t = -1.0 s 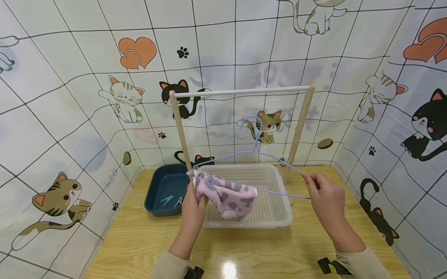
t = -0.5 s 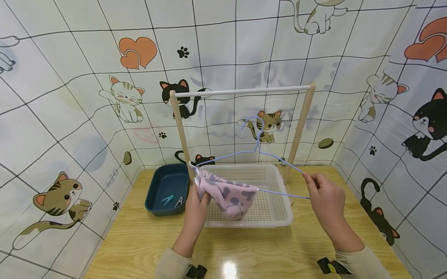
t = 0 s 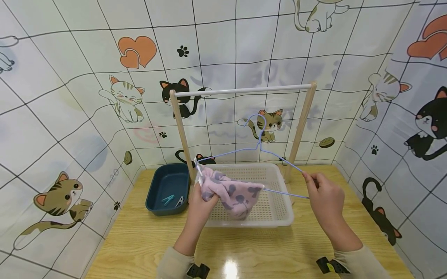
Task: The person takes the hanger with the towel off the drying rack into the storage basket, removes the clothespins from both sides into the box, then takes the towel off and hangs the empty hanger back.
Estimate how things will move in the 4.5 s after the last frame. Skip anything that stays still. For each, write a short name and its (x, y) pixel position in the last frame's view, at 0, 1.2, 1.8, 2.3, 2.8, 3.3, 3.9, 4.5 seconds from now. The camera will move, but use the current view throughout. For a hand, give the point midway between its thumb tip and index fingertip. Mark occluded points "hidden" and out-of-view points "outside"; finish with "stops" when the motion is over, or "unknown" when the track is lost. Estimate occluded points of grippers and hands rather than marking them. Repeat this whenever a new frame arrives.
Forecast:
light blue wire hanger: (258, 150) (266, 143) (271, 139) (278, 133) (281, 124) (269, 128) (253, 118) (246, 113)
pink patterned towel: (232, 194) (231, 182) (232, 180) (234, 176) (240, 194) (239, 201) stops
left hand: (215, 186) (222, 189) (218, 188) (216, 187) (218, 184) (216, 186) (206, 185) (204, 185)
right hand: (308, 179) (314, 176) (319, 174) (325, 170) (327, 166) (315, 164) (299, 148) (287, 141)

